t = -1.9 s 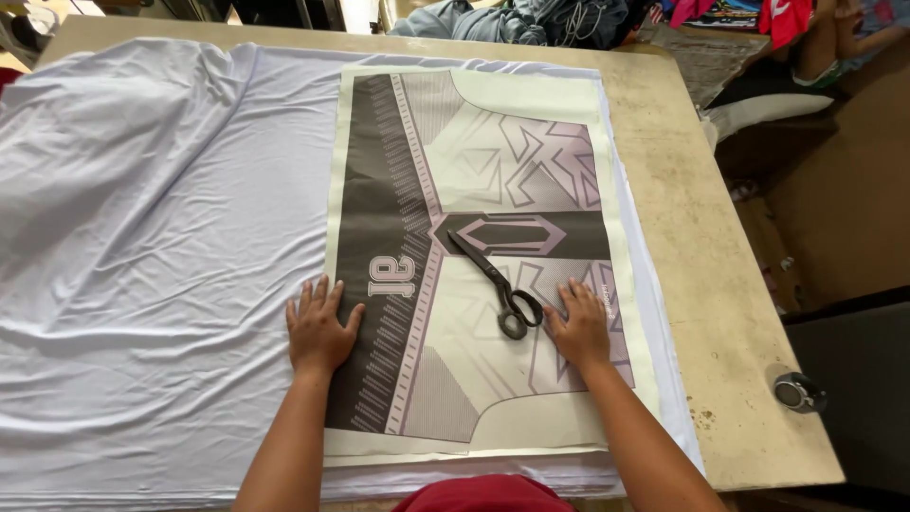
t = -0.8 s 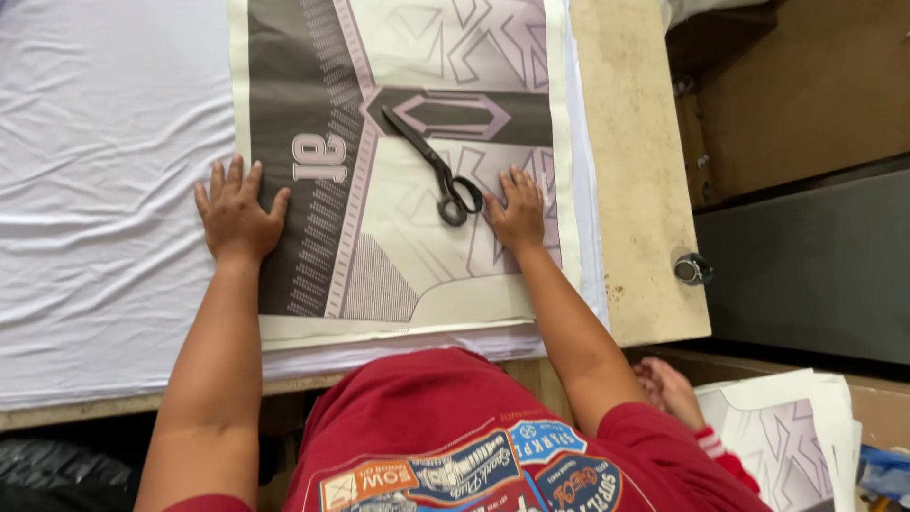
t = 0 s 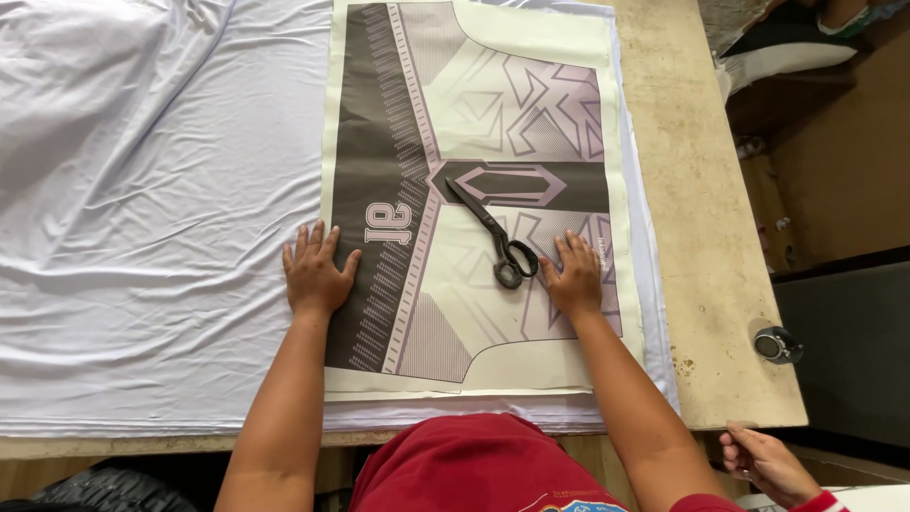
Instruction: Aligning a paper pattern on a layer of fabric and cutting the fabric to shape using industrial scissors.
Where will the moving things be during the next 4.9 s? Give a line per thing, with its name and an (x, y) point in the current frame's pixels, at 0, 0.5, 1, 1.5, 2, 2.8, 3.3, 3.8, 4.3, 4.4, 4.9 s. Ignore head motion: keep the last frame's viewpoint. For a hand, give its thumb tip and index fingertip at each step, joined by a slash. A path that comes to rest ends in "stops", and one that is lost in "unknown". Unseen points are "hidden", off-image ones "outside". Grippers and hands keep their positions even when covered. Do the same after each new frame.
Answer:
large black scissors: (496, 233) (496, 233) (496, 233) (496, 233) (496, 233) (496, 233) (493, 228) (491, 247) (404, 355) (392, 367) (352, 399)
left hand: (360, 251)/(337, 227) (361, 250)/(337, 226) (361, 251)/(337, 226) (360, 250)/(337, 228) (361, 250)/(338, 226) (369, 259)/(338, 228) (416, 291)/(388, 259) (374, 294)/(353, 264) (349, 328)/(326, 285) (348, 332)/(330, 288) (334, 332)/(328, 291)
right hand: (538, 257)/(555, 238) (539, 257)/(557, 237) (538, 257)/(557, 237) (538, 257)/(556, 237) (540, 257)/(557, 239) (495, 267)/(518, 235) (503, 274)/(506, 260) (501, 288)/(502, 280) (390, 409)/(408, 401) (377, 425)/(396, 415) (325, 446)/(349, 444)

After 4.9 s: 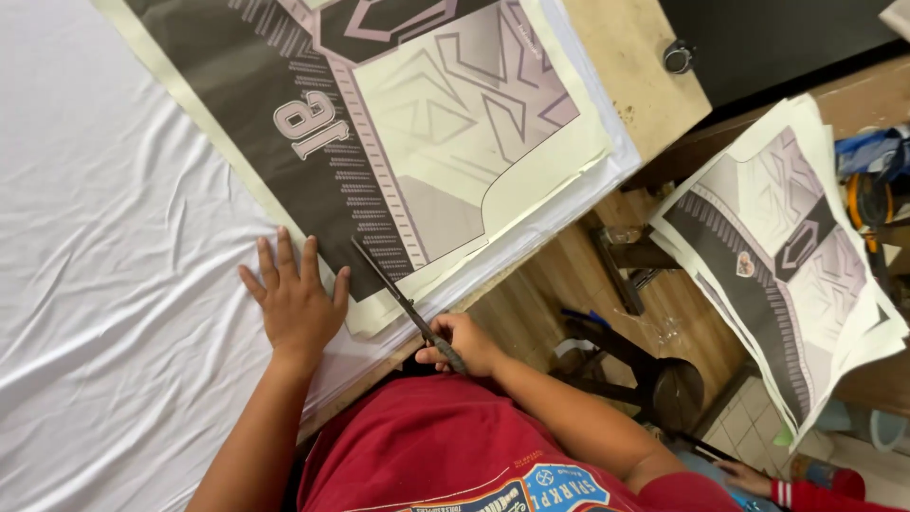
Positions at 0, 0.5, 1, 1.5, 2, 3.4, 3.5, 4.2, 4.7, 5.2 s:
large black scissors: (412, 313) (391, 292) (373, 229) (373, 229) (373, 229) (373, 229) (373, 229) (380, 232) (403, 261) (490, 395)
small round black weight: (680, 57) (680, 57) (680, 57) (675, 50) (732, 97) hidden hidden hidden (789, 243) (789, 243)
left hand: (347, 272)/(311, 239) (317, 269)/(308, 250) (375, 271)/(327, 242) (392, 262)/(331, 244) (393, 259)/(330, 243) unknown
right hand: (415, 362)/(429, 347) (416, 331)/(423, 313) (482, 186)/(468, 165) (663, 59)/(663, 43) (722, 87)/(739, 85) unknown

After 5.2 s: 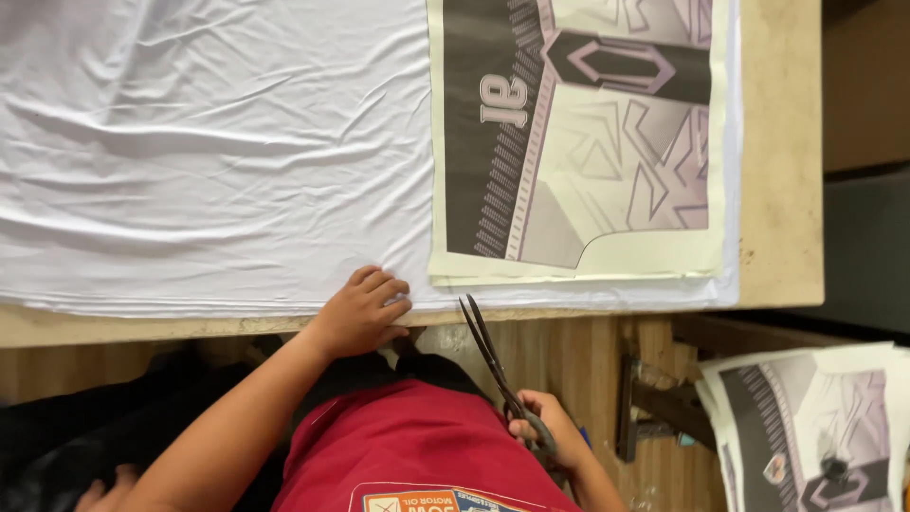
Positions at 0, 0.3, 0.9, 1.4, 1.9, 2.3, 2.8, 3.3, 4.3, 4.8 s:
large black scissors: (508, 393) (473, 402) (428, 322) (427, 285) (430, 239) (431, 211) (429, 173) (421, 127) (421, 27) (424, 5)
left hand: (409, 331)/(406, 304) (407, 311)/(401, 302) (407, 298)/(400, 295) (407, 298)/(401, 296) (404, 308)/(403, 301) (402, 310)/(404, 302) (384, 195)/(369, 167) (390, 200)/(365, 160) (390, 207)/(368, 159) (378, 139)/(355, 83)
right hand: (508, 424)/(513, 419) (470, 445)/(480, 440) (411, 362)/(421, 366) (403, 319)/(417, 328) (411, 271)/(419, 288) (405, 246)/(419, 265) (408, 202)/(419, 222) (395, 146)/(407, 171) (397, 50)/(410, 82) (405, 26)/(417, 57)

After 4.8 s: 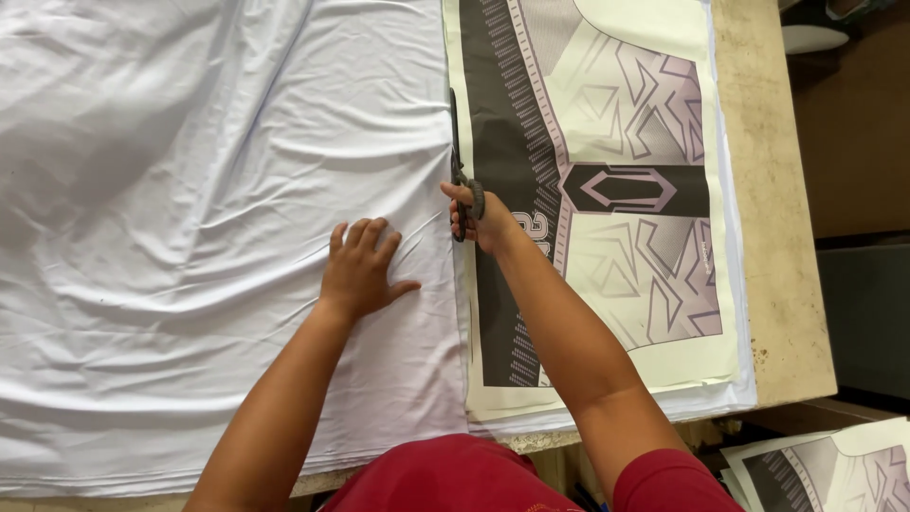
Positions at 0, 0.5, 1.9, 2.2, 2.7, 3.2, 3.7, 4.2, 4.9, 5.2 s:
large black scissors: (458, 168) (454, 136) (447, 47) (445, 9) outside outside outside (432, 134) (727, 366) (763, 298)
left hand: (418, 285)/(397, 239) (417, 287)/(391, 239) (416, 283)/(392, 236) (418, 282)/(391, 235) (420, 278)/(392, 235) (420, 276)/(392, 235) (420, 276)/(392, 237) (412, 273)/(390, 234) (509, 421)/(517, 384) (535, 416)/(539, 390)
right hand: (441, 186)/(450, 208) (435, 158)/(448, 174) (425, 76)/(442, 78) (427, 28)/(436, 42) outside/(439, 14) outside outside (422, 167)/(429, 180) (680, 389)/(692, 392) (738, 328)/(753, 335)

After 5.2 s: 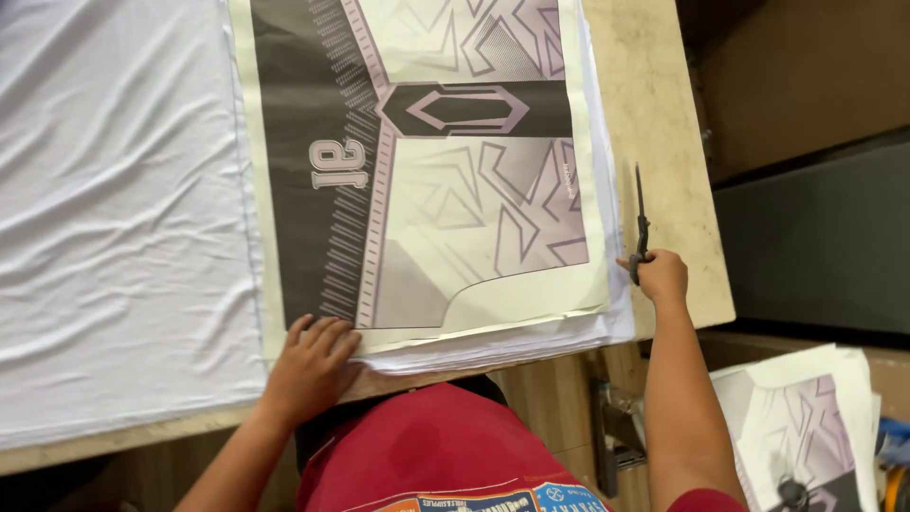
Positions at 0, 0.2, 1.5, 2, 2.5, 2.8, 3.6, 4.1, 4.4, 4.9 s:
large black scissors: (641, 228) (657, 209) stops
printed paper pattern with white fabric stack: (431, 131) (431, 131) (421, 123) (445, 182) (442, 174) (441, 180) (440, 184) stops
left hand: (360, 368)/(358, 338) (369, 372)/(366, 351) (325, 315)/(325, 317) (304, 407)/(307, 404) (311, 336)/(307, 339) (312, 339)/(312, 340) (320, 360)/(318, 358) (324, 402)/(331, 399) (368, 427)/(354, 383) (373, 359)/(352, 315)
right hand: (613, 263)/(632, 270) (635, 244)/(649, 247) (590, 287)/(579, 287) (650, 325)/(647, 336) (628, 264)/(629, 274) (627, 266)/(627, 275) (608, 287)/(599, 302) (604, 335)/(593, 348) (568, 373)/(561, 342) (497, 269)/(516, 225)

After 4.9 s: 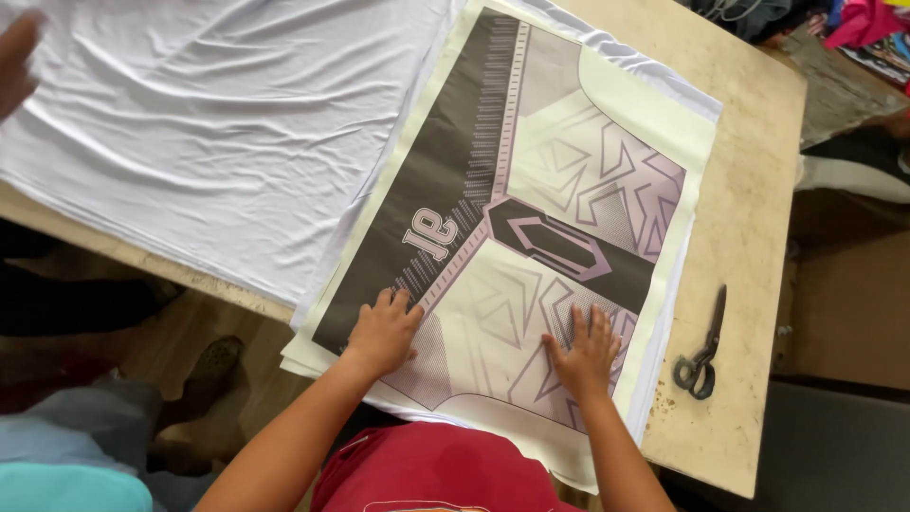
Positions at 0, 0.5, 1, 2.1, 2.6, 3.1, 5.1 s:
small round black weight: outside outside outside outside outside outside (797, 116)
printed paper pattern with white fabric stack: (523, 250) (520, 249) (520, 249) (512, 242) (516, 243) (507, 242) (450, 283)
left hand: (414, 354)/(416, 312) (413, 354)/(415, 313) (414, 356)/(417, 310) (460, 331)/(461, 290) (474, 335)/(481, 292) (470, 343)/(479, 296) unknown
right hand: (543, 334)/(574, 307) (544, 333)/(574, 307) (545, 331)/(574, 307) (575, 349)/(592, 339) outside unknown

